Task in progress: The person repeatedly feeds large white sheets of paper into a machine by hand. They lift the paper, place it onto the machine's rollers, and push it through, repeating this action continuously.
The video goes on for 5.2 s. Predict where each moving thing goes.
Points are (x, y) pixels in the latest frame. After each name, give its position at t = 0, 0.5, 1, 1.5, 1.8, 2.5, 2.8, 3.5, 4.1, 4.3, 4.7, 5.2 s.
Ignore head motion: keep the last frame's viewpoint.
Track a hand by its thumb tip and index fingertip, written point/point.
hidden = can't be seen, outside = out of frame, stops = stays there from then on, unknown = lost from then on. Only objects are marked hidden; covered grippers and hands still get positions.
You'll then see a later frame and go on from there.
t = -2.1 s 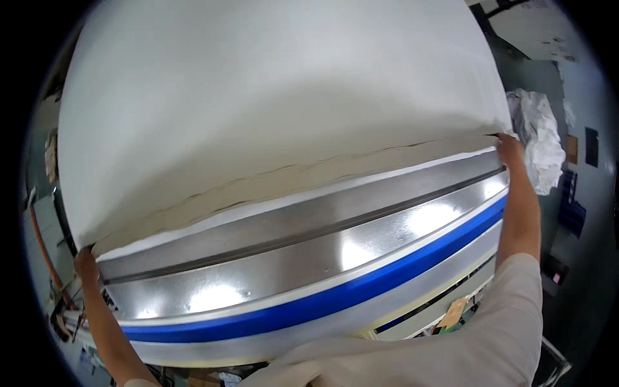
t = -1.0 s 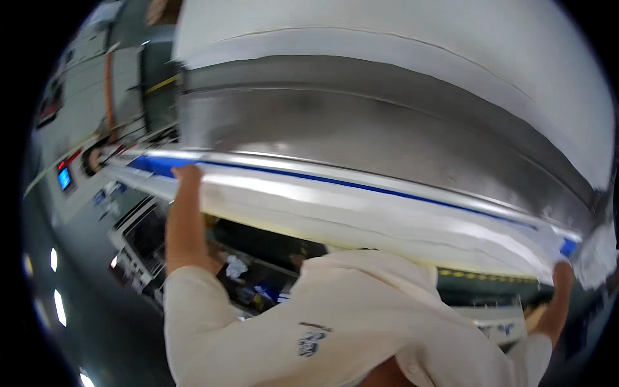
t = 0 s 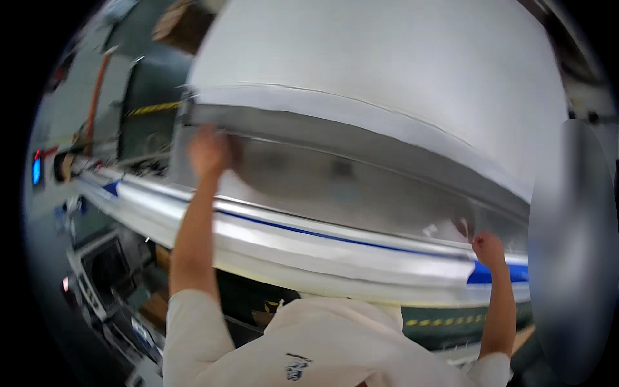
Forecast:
folded white paper bundle: hidden hidden (276, 97) (265, 92) (267, 94) (386, 134) (444, 154) (435, 149) (380, 259) (374, 271) (340, 263) (362, 267)
left hand: (219, 137)/(209, 126) (246, 127)/(237, 115) (236, 120)/(226, 106) (214, 96)/(210, 80) (214, 100)/(208, 87) (200, 105)/(206, 95) (188, 98)/(187, 98) (174, 102)/(182, 98) (164, 214)/(168, 209) (174, 225)/(174, 225) (166, 203)/(162, 199) (206, 183)/(203, 179)
right hand: (476, 241)/(477, 241) (253, 80)/(260, 78) (228, 68)/(234, 66) (228, 67)/(235, 65) (227, 67)/(234, 65) (490, 153)/(491, 172) (537, 183)/(536, 196) (560, 224)/(560, 216) (541, 282)/(540, 277) (529, 289)/(529, 290) (521, 287)/(522, 288) (503, 284)/(506, 273)

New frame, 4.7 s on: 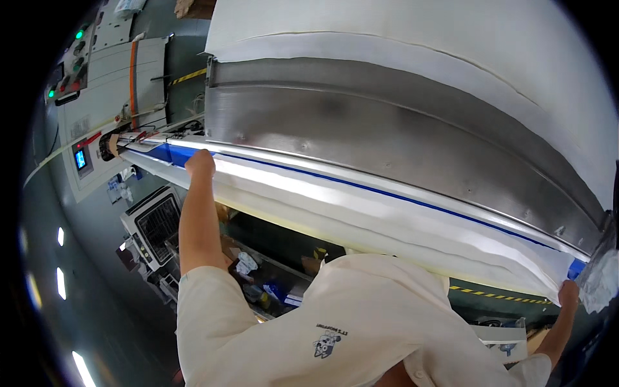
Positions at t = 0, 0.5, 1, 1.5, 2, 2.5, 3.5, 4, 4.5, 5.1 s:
folded white paper bundle: (377, 219) (408, 225) (132, 141) (132, 141) (132, 141) (132, 141) (132, 141) (132, 141) hidden hidden
folded white paper bundle: hidden hidden hidden hidden (300, 49) (292, 46) (313, 54) (318, 59) (423, 83) (482, 123)
left hand: (209, 160)/(206, 157) (244, 138)/(241, 135) (251, 103)/(242, 94) (267, 88)/(258, 79) (269, 88)/(260, 78) (241, 55)/(229, 42) (239, 60)/(230, 47) (239, 69)/(235, 57) (228, 70)/(233, 58) (208, 70)/(208, 69)
right hand: (564, 287)/(564, 289) (547, 278)/(553, 266) (533, 229)/(535, 230) (279, 46)/(289, 45) (246, 31)/(252, 28) (246, 29)/(253, 26) (255, 31)/(262, 28) (247, 40)/(256, 36) (537, 106)/(541, 124) (605, 207)/(605, 202)

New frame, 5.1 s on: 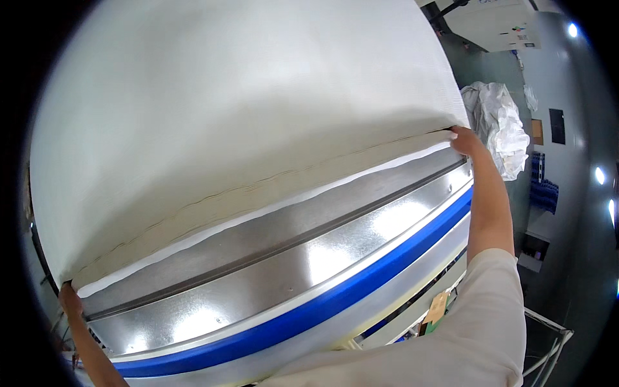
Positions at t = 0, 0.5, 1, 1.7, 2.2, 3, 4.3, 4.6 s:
folded white paper bundle: (271, 193) (247, 209) (289, 306) (279, 312) (281, 307) stops
left hand: (67, 287)/(66, 285) (58, 309)/(57, 298) (131, 372)/(131, 368) (122, 362)/(117, 360) (118, 343)/(112, 335) (109, 291)/(98, 288) (75, 280)/(63, 273) (75, 279)/(64, 272)
right hand: (451, 134)/(449, 129) (489, 139)/(485, 129) (481, 210)/(479, 207) (470, 223)/(471, 220) (454, 233)/(456, 224) (100, 265)/(105, 256) (63, 251)/(64, 244) (62, 254)/(63, 247)

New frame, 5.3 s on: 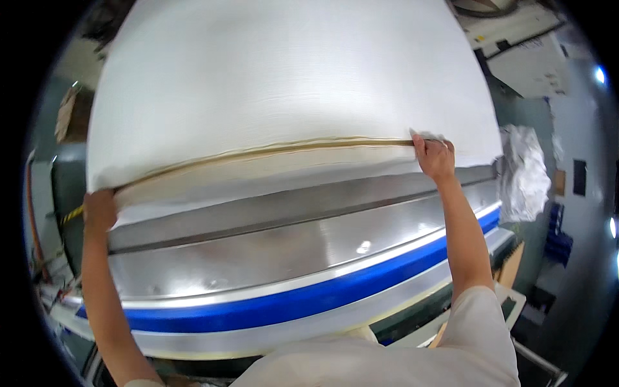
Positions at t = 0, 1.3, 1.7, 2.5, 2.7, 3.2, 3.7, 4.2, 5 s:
folded white paper bundle: (295, 169) (311, 210) (326, 294) (336, 282) (339, 277) (332, 286) stops
left hand: (106, 206)/(108, 198) (87, 276)/(90, 266) (141, 333)/(140, 331) (135, 306)/(127, 296) (130, 300)/(125, 288) (125, 283)/(120, 272) (146, 228)/(132, 220) (154, 220)/(141, 212) (123, 202)/(104, 188)
right hand: (413, 136)/(421, 152) (518, 192)/(514, 182) (497, 231)/(496, 231) (493, 240)/(492, 236) (492, 233)/(492, 230) (488, 228)/(491, 224) (423, 198)/(425, 196) (135, 177)/(141, 169) (111, 166)/(115, 161)

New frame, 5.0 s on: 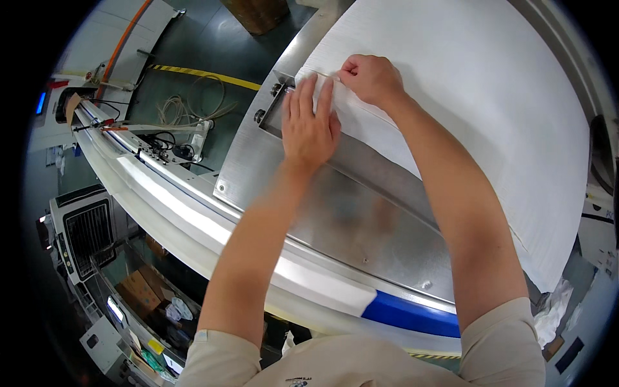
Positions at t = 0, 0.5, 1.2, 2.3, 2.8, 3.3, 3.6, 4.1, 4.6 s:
folded white paper bundle: (392, 137) (428, 179) (460, 225) (402, 293) (373, 308) (394, 310) (405, 308) (408, 311) (396, 307)
left hand: (334, 116)/(333, 86) (300, 116)/(307, 98) (253, 81)/(258, 78) (188, 196)/(196, 188) (204, 232)/(200, 227) (229, 205)/(228, 188) (253, 199)/(253, 186) (256, 202)/(256, 190) (286, 215)/(287, 204)
right hand: (346, 74)/(349, 73) (400, 141)/(406, 145) (543, 274)/(540, 279) (525, 337)/(525, 331) (505, 345)/(504, 346) (500, 349)/(501, 347) (503, 341)/(503, 341) (501, 333)/(507, 329) (502, 333)/(507, 330)

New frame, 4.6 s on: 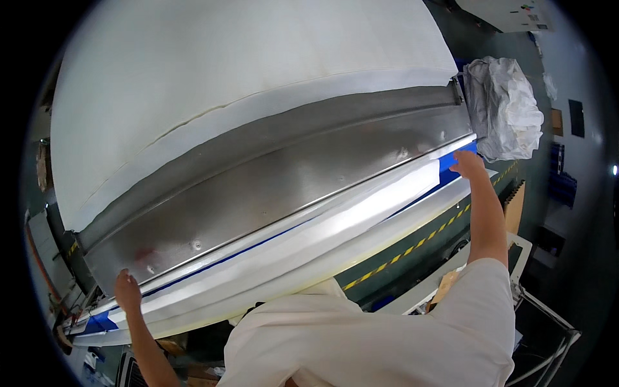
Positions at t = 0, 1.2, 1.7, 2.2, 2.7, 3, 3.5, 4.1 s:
folded white paper bundle: (295, 247) (159, 298) (163, 309) (156, 317) (138, 320) (114, 332) stops
left hand: (129, 277)/(126, 270) (225, 281)/(221, 261) (237, 295)/(234, 284) (242, 293)/(239, 281) (167, 283)/(159, 272) (140, 260)/(130, 251) (116, 230)/(106, 225) (103, 231)/(92, 226)
right hand: (452, 168)/(456, 159) (252, 272)/(256, 263) (244, 269)/(238, 260) (214, 257)/(219, 282) (242, 254)/(249, 263) (197, 229)/(204, 229) (81, 206)/(84, 198) (75, 196)/(78, 191)

